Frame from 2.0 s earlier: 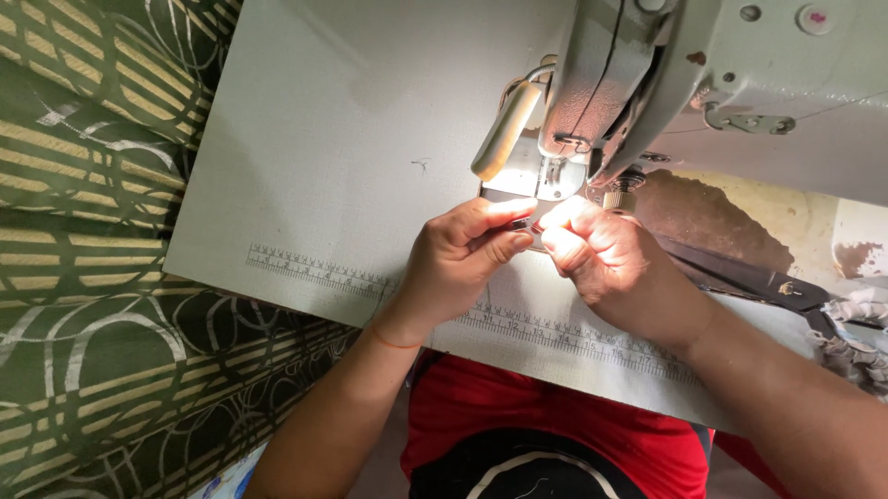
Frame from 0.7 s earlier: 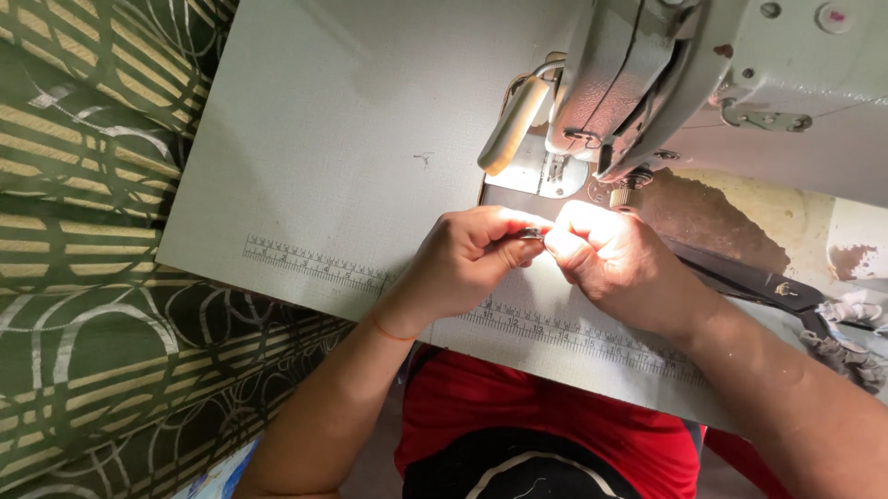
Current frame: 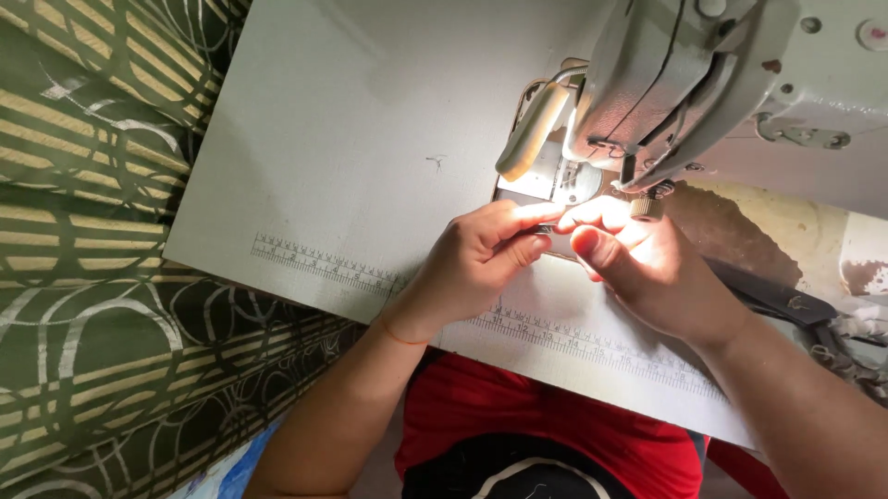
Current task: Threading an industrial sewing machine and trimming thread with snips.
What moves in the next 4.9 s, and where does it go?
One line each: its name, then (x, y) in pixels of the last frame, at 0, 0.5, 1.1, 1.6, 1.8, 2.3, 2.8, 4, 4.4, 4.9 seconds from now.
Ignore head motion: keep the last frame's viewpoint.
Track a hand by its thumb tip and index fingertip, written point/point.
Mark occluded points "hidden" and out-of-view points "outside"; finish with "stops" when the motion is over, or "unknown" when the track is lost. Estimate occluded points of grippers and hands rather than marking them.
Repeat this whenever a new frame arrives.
small metal bobbin: (542, 229) (553, 224) (554, 230) (567, 235) (588, 208) (567, 219) (551, 231) (546, 240) stops
thread snips: (580, 219) (591, 204) (589, 210) (589, 225) (608, 195) (600, 211) (591, 205) (563, 251) stops
left hand: (547, 237)/(554, 220) (547, 237)/(547, 215) (540, 230)/(540, 230) (536, 229)/(533, 237) (535, 238)/(536, 246) (492, 375)/(440, 395) (554, 240)/(552, 223) (547, 245)/(543, 233) (544, 237)/(548, 233) (528, 239)/(550, 228)
right hand: (565, 219)/(584, 267) (556, 226)/(593, 244) (554, 233)/(575, 253) (567, 252)/(565, 250) (585, 218)/(591, 222) (565, 236)/(584, 240) (570, 217)/(589, 263) (561, 239)/(576, 279) (563, 243)/(581, 280) (587, 253)/(603, 272)

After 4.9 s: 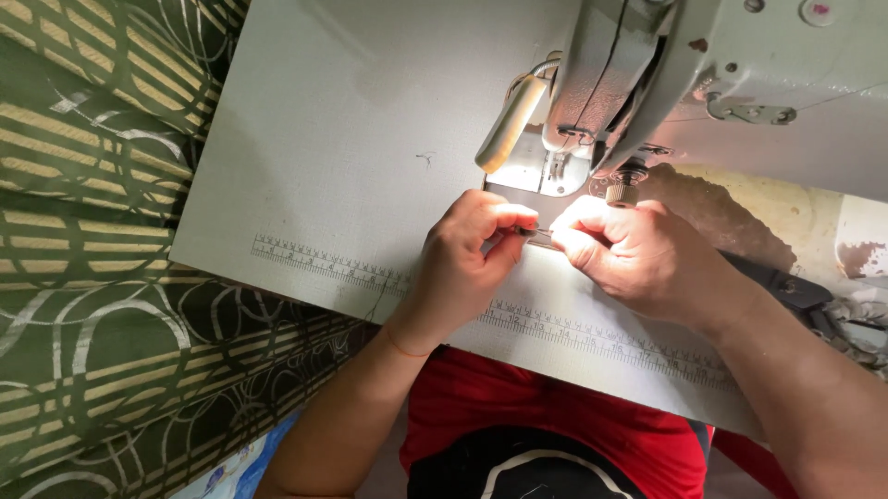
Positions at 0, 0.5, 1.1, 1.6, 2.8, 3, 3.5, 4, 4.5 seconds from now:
small metal bobbin: (527, 231) (525, 231) (538, 221) (535, 227) (547, 226) (542, 227) (537, 235) (535, 250) (549, 256)
thread snips: (547, 240) (542, 239) (582, 202) (570, 225) (577, 221) (578, 225) (565, 244) (569, 225) (577, 231)
left hand: (515, 232)/(534, 221) (525, 230)/(532, 221) (532, 238)/(522, 219) (529, 233)/(527, 237) (524, 259)/(532, 273) (543, 247)/(540, 222) (515, 225)/(518, 238) (515, 278)/(520, 286) (475, 276)/(474, 287)
right hand: (574, 245)/(591, 263) (552, 248)/(564, 262) (534, 228)/(548, 224) (537, 244)/(548, 224) (537, 247)/(539, 237) (548, 247)/(559, 239) (545, 251)/(555, 232) (540, 259)/(558, 270) (554, 273)/(538, 260)

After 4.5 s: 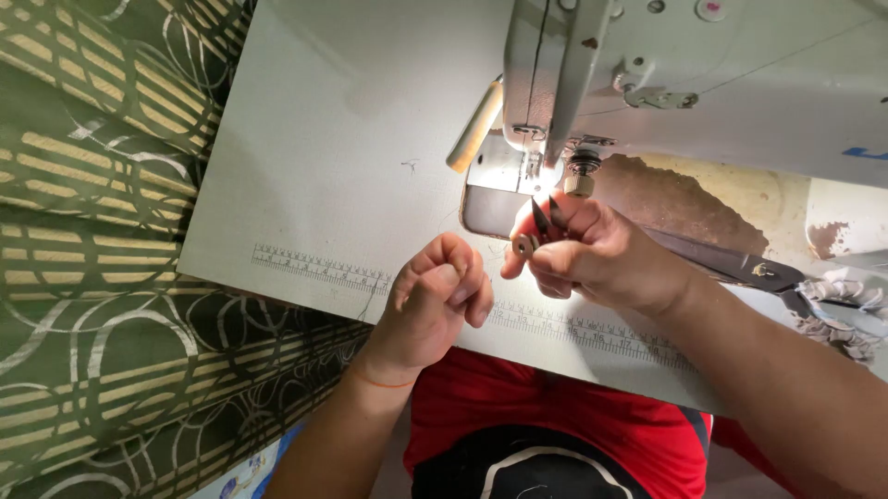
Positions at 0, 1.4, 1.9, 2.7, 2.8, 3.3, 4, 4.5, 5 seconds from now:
small metal bobbin: (523, 245) (536, 204) (533, 211) (524, 209) (520, 211) (496, 191) (512, 211) (513, 220) (507, 217)
thread snips: (548, 220) (561, 198) (559, 207) (549, 214) (548, 215) (540, 221) (530, 230) (535, 225) (540, 220)
left hand: (458, 269)/(457, 279) (435, 325)/(449, 317) (354, 340)/(352, 352) (505, 217)/(510, 212) (503, 219)/(513, 212) (493, 202)/(496, 186) (516, 218)/(514, 201) (522, 230)/(521, 215) (515, 226)/(515, 211)
right hand: (528, 261)/(514, 250) (536, 229)/(541, 208) (533, 233)/(543, 214) (514, 226)/(520, 210) (515, 228)/(520, 218) (549, 193)/(540, 207) (526, 215)/(537, 243) (525, 225)/(536, 247) (547, 217)/(544, 242)

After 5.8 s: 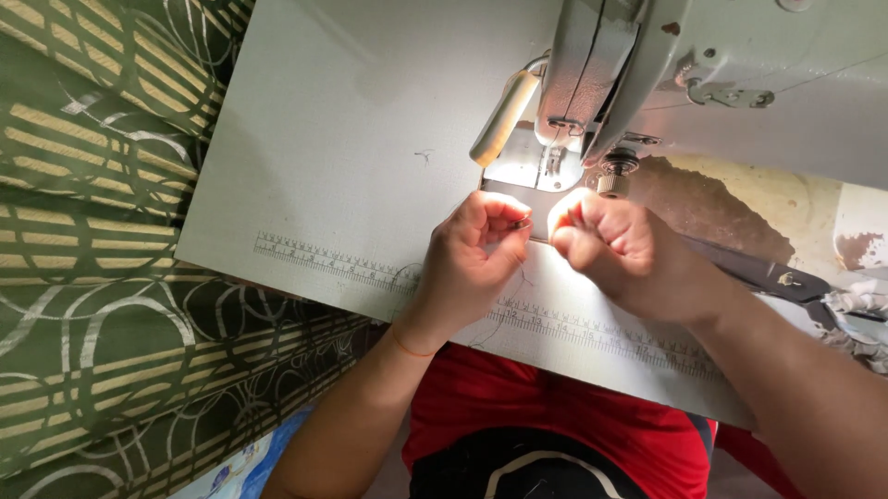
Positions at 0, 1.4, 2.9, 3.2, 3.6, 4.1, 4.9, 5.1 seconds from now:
small metal bobbin: (522, 225) (529, 224) (530, 234) (534, 230) (521, 223) (532, 234) (528, 243) (530, 242)
thread snips: hidden (551, 240) hidden (554, 244) (581, 225) (579, 224) (600, 214) (600, 212)
left hand: (521, 233)/(519, 220) (532, 232)/(529, 218) (540, 245)/(541, 234) (538, 240)/(541, 231) (523, 232)/(524, 219) (537, 236)/(536, 225) (525, 256)/(533, 238) (531, 256)/(541, 236)
right hand: (553, 226)/(566, 258) (541, 210)/(572, 255) (542, 228)/(579, 262) (552, 215)/(576, 260) (536, 228)/(547, 233) (538, 234)/(553, 257) (562, 223)/(587, 272) (563, 222)/(591, 271)

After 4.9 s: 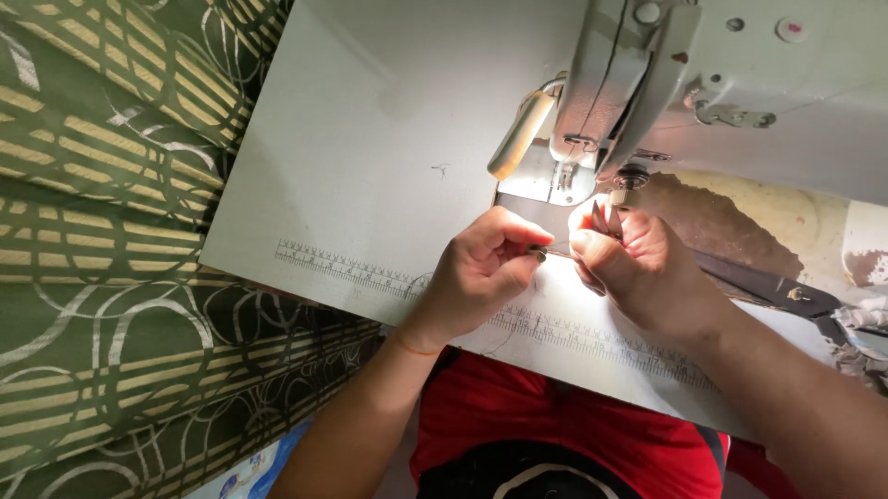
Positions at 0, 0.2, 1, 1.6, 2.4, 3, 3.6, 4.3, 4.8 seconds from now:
small metal bobbin: (537, 249) (539, 249) (521, 228) (525, 228) (521, 227) (524, 228) (529, 233) (532, 241) (533, 246)
thread snips: (606, 222) (607, 220) (597, 298) (600, 250) (587, 271) (573, 237) (551, 239) (554, 245) (560, 251)
left hand: (534, 262)/(542, 245) (540, 262)/(550, 243) (530, 241)/(510, 228) (526, 240)/(515, 225) (525, 240)/(514, 225) (525, 240)/(518, 228) (529, 244)/(524, 230) (534, 254)/(528, 238) (536, 263)/(534, 244)
right hand: (570, 230)/(594, 277) (571, 229)/(598, 276) (591, 324)/(588, 335) (551, 250)/(558, 250) (543, 271)/(552, 287) (565, 237)/(563, 234) (559, 243)/(564, 247) (556, 245)/(559, 249) (554, 254)/(558, 249)

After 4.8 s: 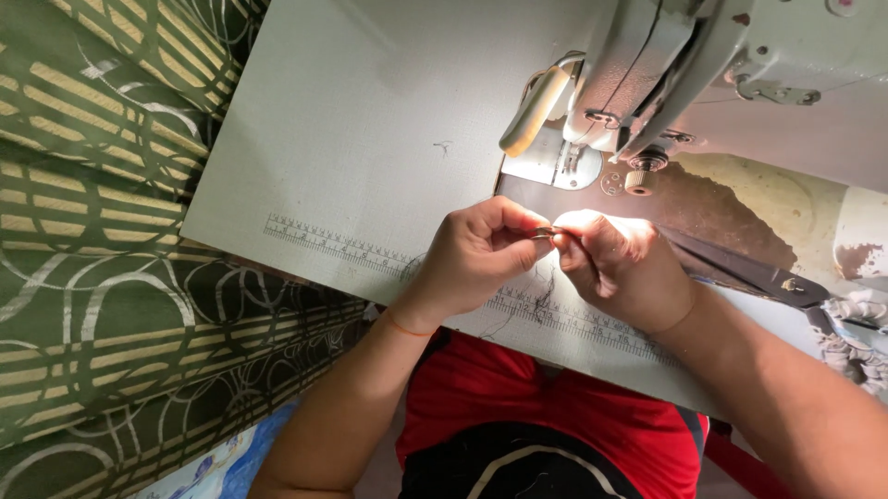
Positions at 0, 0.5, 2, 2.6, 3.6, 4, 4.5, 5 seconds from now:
thread snips: (570, 237) (559, 233) (574, 230) (600, 230) (590, 214) (567, 231) (565, 235) (563, 238)
left hand: (545, 248)/(543, 229) (540, 233)/(537, 215) (544, 241)/(543, 227) (544, 246)/(544, 232) (535, 233)/(538, 214) stops
right hand: (565, 240)/(568, 235) (567, 230)/(571, 236) (574, 235)/(575, 239) (579, 218)/(589, 221) (574, 208)/(596, 218) (574, 225)/(576, 230) (570, 233)/(560, 234) (567, 238)/(563, 247)

